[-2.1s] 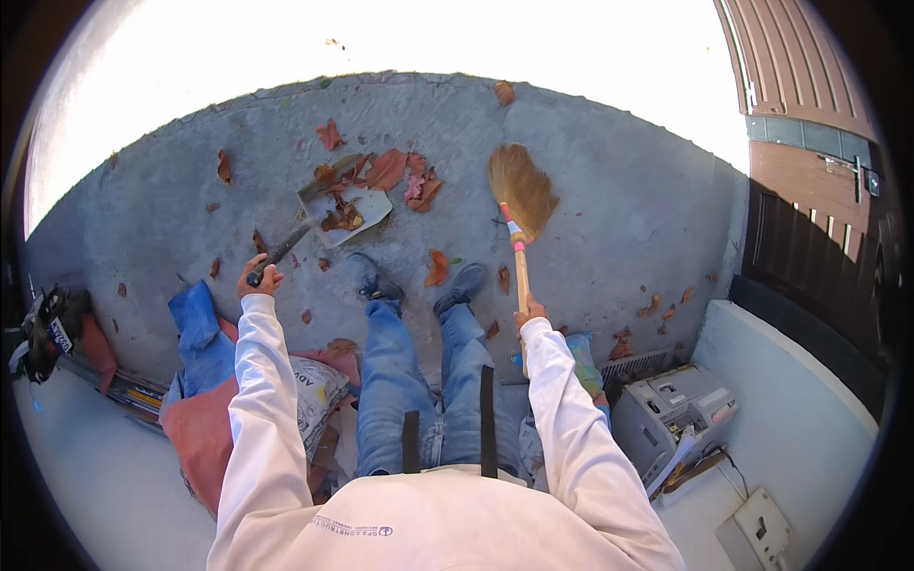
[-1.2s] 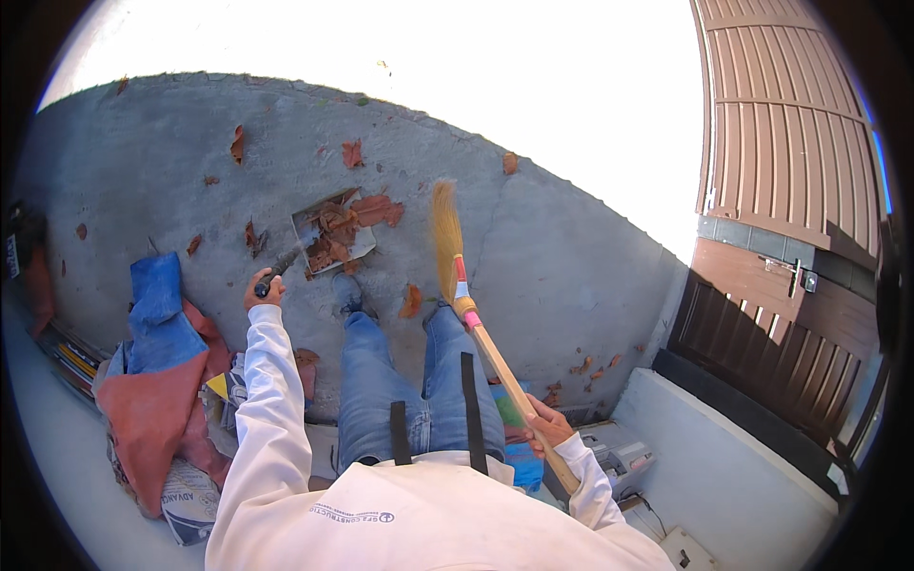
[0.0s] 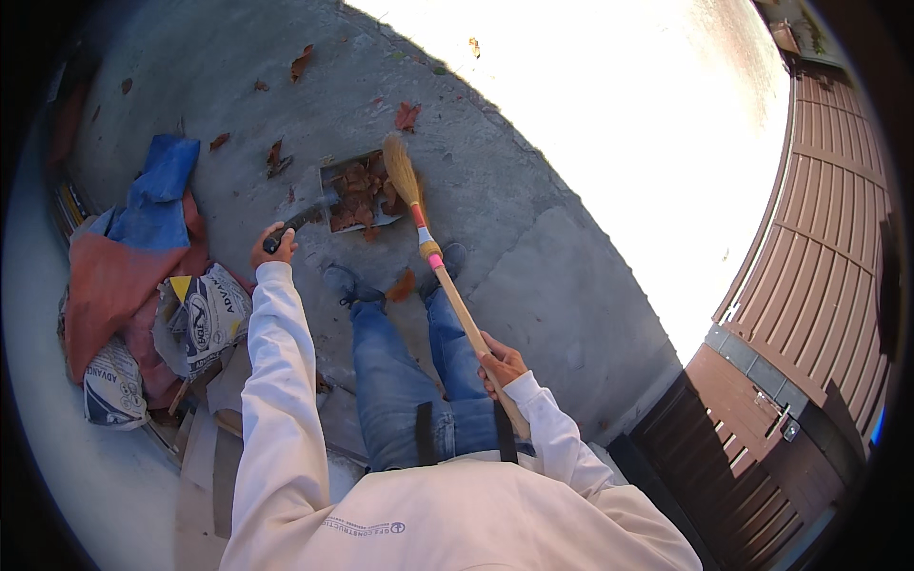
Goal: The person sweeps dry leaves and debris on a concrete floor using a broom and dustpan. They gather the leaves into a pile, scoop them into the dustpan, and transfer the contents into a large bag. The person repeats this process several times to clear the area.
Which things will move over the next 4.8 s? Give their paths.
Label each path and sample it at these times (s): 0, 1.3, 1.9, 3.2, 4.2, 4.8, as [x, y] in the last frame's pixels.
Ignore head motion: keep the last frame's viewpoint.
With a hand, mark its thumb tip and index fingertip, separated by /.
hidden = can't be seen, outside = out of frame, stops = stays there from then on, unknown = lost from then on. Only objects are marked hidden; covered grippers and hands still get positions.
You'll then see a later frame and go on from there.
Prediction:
straw broom with wooden handle: [428, 247] [471, 139] [405, 192] [407, 166] [407, 125] [452, 137]
long-handled dustpan: [353, 196] [296, 195] [313, 177] [306, 175] [295, 177] [301, 173]
pile of dry brown leaves: [363, 193] [336, 185] stops
left hand: [289, 233]/[282, 226] [257, 254]/[253, 255] [271, 242]/[264, 244] [271, 239]/[264, 240] [270, 238]/[263, 237] [271, 244]/[265, 245]
right hand: [482, 355]/[483, 334] [509, 229]/[519, 209] [526, 289]/[522, 265] [510, 243]/[507, 227] [482, 188]/[482, 174] [586, 253]/[583, 226]

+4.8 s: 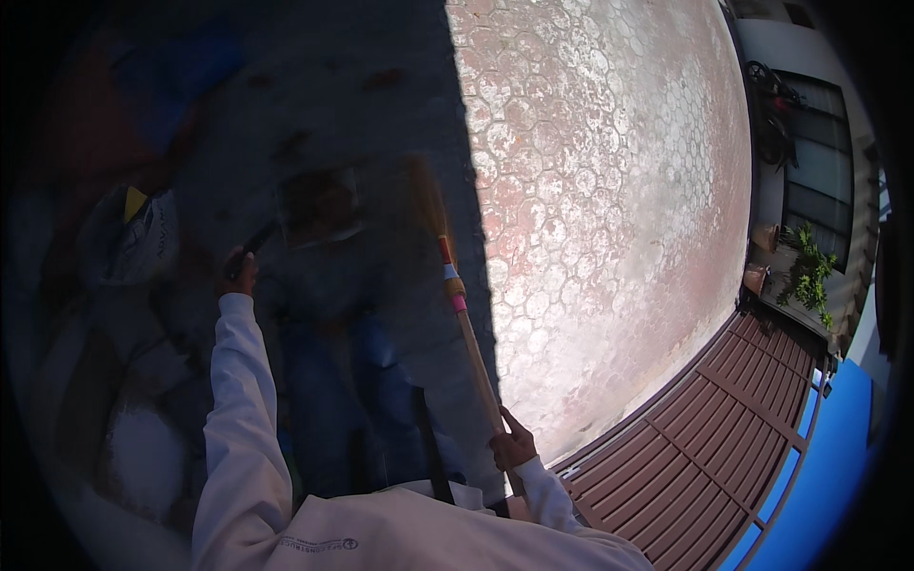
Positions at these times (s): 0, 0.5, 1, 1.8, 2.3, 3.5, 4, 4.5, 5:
straw broom with wooden handle: [454, 285] [553, 198] [365, 257] [415, 231] [427, 112] [300, 116] [244, 212] [282, 168] [309, 120]
long-handled dustpan: [314, 210] [294, 225] [277, 231] [222, 214] [209, 202] [198, 221] [181, 229] [149, 261] [78, 318]
pile of dry brown leaves: [321, 204] [303, 217] [292, 220] [268, 199] [242, 201] [238, 202] [226, 200] [215, 220] [158, 266]
left hand: [249, 256]/[241, 249] [221, 284]/[217, 281] [226, 273]/[220, 274] [179, 290]/[180, 290] [168, 287]/[174, 286] [192, 255]/[186, 259] [200, 255]/[192, 256] [153, 351]/[153, 347] [102, 509]/[109, 500]
right hand: [497, 432]/[503, 409] [538, 249]/[544, 241] [408, 356]/[410, 339] [483, 406]/[491, 377] [448, 171]/[447, 173] [435, 164]/[421, 142] [347, 248]/[344, 225] [439, 316]/[431, 264] [430, 200]/[423, 176]

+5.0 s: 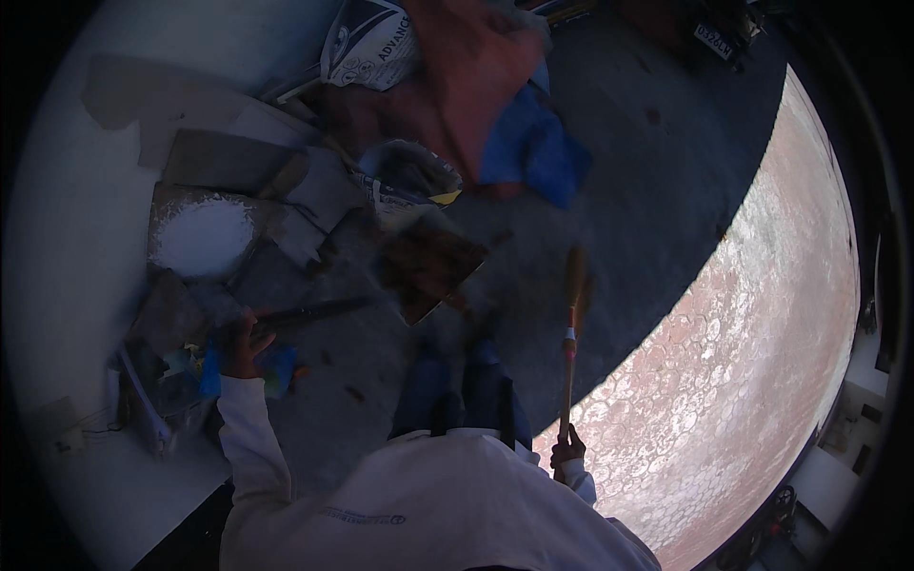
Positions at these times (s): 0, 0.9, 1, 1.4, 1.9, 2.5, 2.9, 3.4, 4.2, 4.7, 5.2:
straw broom with wooden handle: [570, 343] [587, 314] [593, 310] [615, 291] [612, 256] [604, 248] [612, 259] [614, 273] [621, 319] [565, 412] [512, 456]
long-handled dustpan: [421, 274] [382, 205] [385, 187] [399, 147] [402, 138] [392, 141] [399, 126] [393, 138] [407, 264] [500, 224] [555, 213]
pile of dry brown leaves: [430, 266] [382, 206] [384, 198] [393, 188] [401, 187] [408, 184] [409, 179] [409, 179] [409, 179] hidden hidden
left hand: [246, 316]/[252, 313] [274, 116]/[265, 138] [298, 90]/[281, 114] [415, 54]/[388, 52] [446, 62]/[425, 57] [464, 66]/[444, 56] [461, 49]/[440, 40] [362, 11]/[341, 20] [234, 98]/[220, 130] outside [567, 87]/[541, 87]
right hand: [562, 437]/[569, 423] [582, 400]/[588, 390] [588, 389]/[593, 381] [603, 363]/[607, 360] [610, 350]/[615, 346] [609, 343]/[613, 335] [609, 355]/[616, 346] [613, 367]/[620, 356] [590, 412]/[604, 397] [486, 465]/[494, 462] [463, 469]/[450, 466]

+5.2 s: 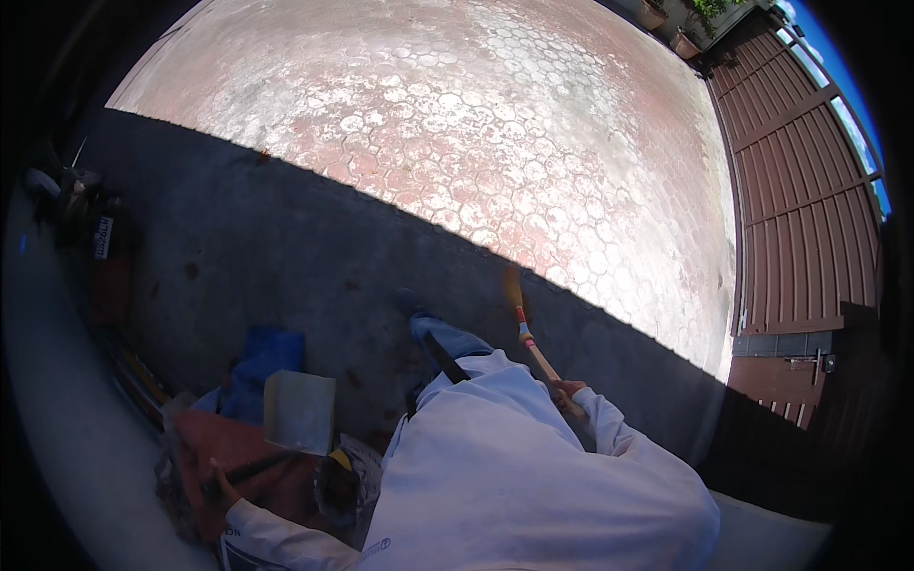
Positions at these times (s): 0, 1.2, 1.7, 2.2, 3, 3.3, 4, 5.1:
straw broom with wooden handle: [526, 335] [313, 126] [313, 77] [294, 89] [234, 153] [248, 121] [216, 179] [204, 126]
long-handled dustpan: [297, 417] [242, 293] [203, 228] [196, 190] [208, 206] [206, 215] [209, 235] [198, 275]
left hand: [210, 462]/[222, 470] [212, 348]/[213, 355] [189, 269]/[189, 275] [189, 217]/[186, 222] [207, 227]/[204, 235] [204, 246]/[204, 253] [214, 255]/[210, 266] [203, 304]/[214, 311]
right hand: [552, 380]/[554, 389] [377, 131]/[382, 136] [351, 69]/[355, 72] [317, 85]/[317, 86] [270, 84]/[278, 90] [283, 69]/[287, 74] [248, 115]/[255, 123] [229, 85]/[232, 85]

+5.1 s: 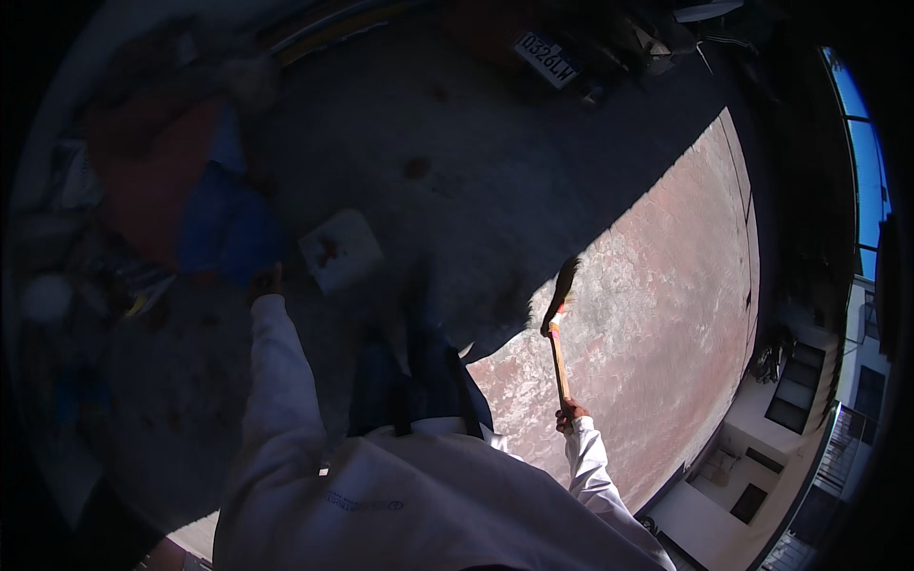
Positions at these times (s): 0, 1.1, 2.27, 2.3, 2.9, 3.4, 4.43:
straw broom with wooden handle: [554, 325] [393, 208] [381, 120] [373, 127] [369, 158] [347, 181] [302, 268]
long-handled dustpan: [336, 254] [312, 162] [302, 195] [301, 195] [296, 212] [276, 250] [290, 379]
small bunch of reddish dry leaves: [327, 251] [303, 158] [303, 192] [303, 193] [298, 208] [278, 244] [285, 373]
left hand: [280, 267]/[272, 273] [297, 179]/[284, 178] [284, 246]/[278, 254] [286, 244]/[280, 252] [284, 279]/[282, 286] [274, 321]/[273, 328] [378, 466]/[383, 460]
right hand: [566, 399]/[564, 401] [488, 280]/[480, 274] [457, 147]/[451, 143] [455, 156]/[448, 151] [509, 141]/[498, 137] [499, 193]/[488, 179] [454, 178]/[435, 176]

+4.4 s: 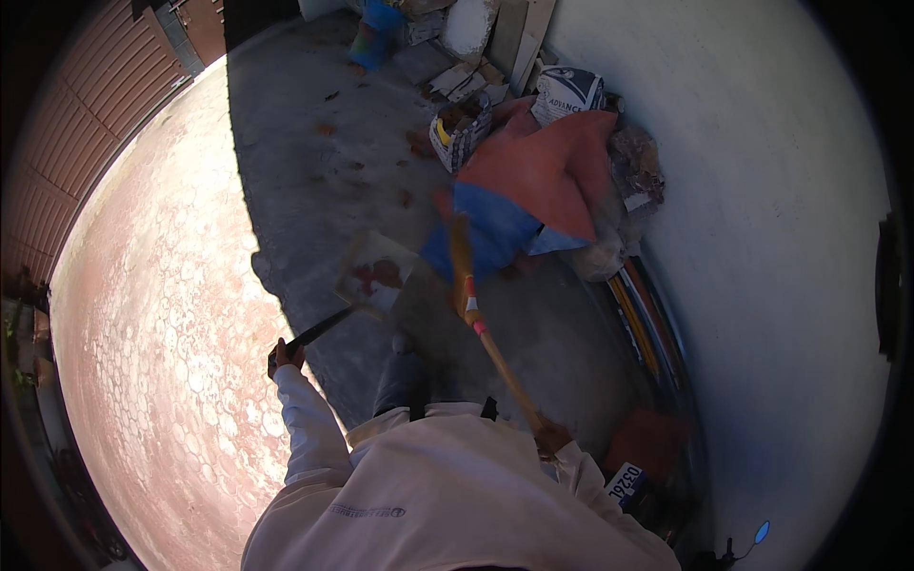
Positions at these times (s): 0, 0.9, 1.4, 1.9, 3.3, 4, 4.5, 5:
straw broom with wooden handle: [473, 314] [489, 384] [428, 345] [362, 235] [496, 310] [446, 336] [366, 289] [343, 235]
long-handled dustpan: [373, 278] [267, 309] [233, 290] [236, 228] [296, 217] [283, 216] [262, 210] [290, 201]
small bunch of reddish dry leaves: [378, 276] [271, 303] [236, 286] [241, 225] [303, 217] [289, 216] [268, 209] [293, 203]
left hand: [279, 337]/[282, 343] [194, 377]/[201, 380] [149, 351]/[145, 356] [145, 272]/[141, 278] [181, 222]/[168, 207] [178, 202]/[177, 211] [170, 191]/[173, 200] [187, 193]/[191, 202]
right hand: [537, 429]/[535, 416] [502, 416]/[499, 421] [437, 353]/[436, 358] [362, 273]/[362, 277] [487, 365]/[491, 364] [431, 385]/[427, 386] [342, 326]/[341, 326] [321, 326]/[326, 322]

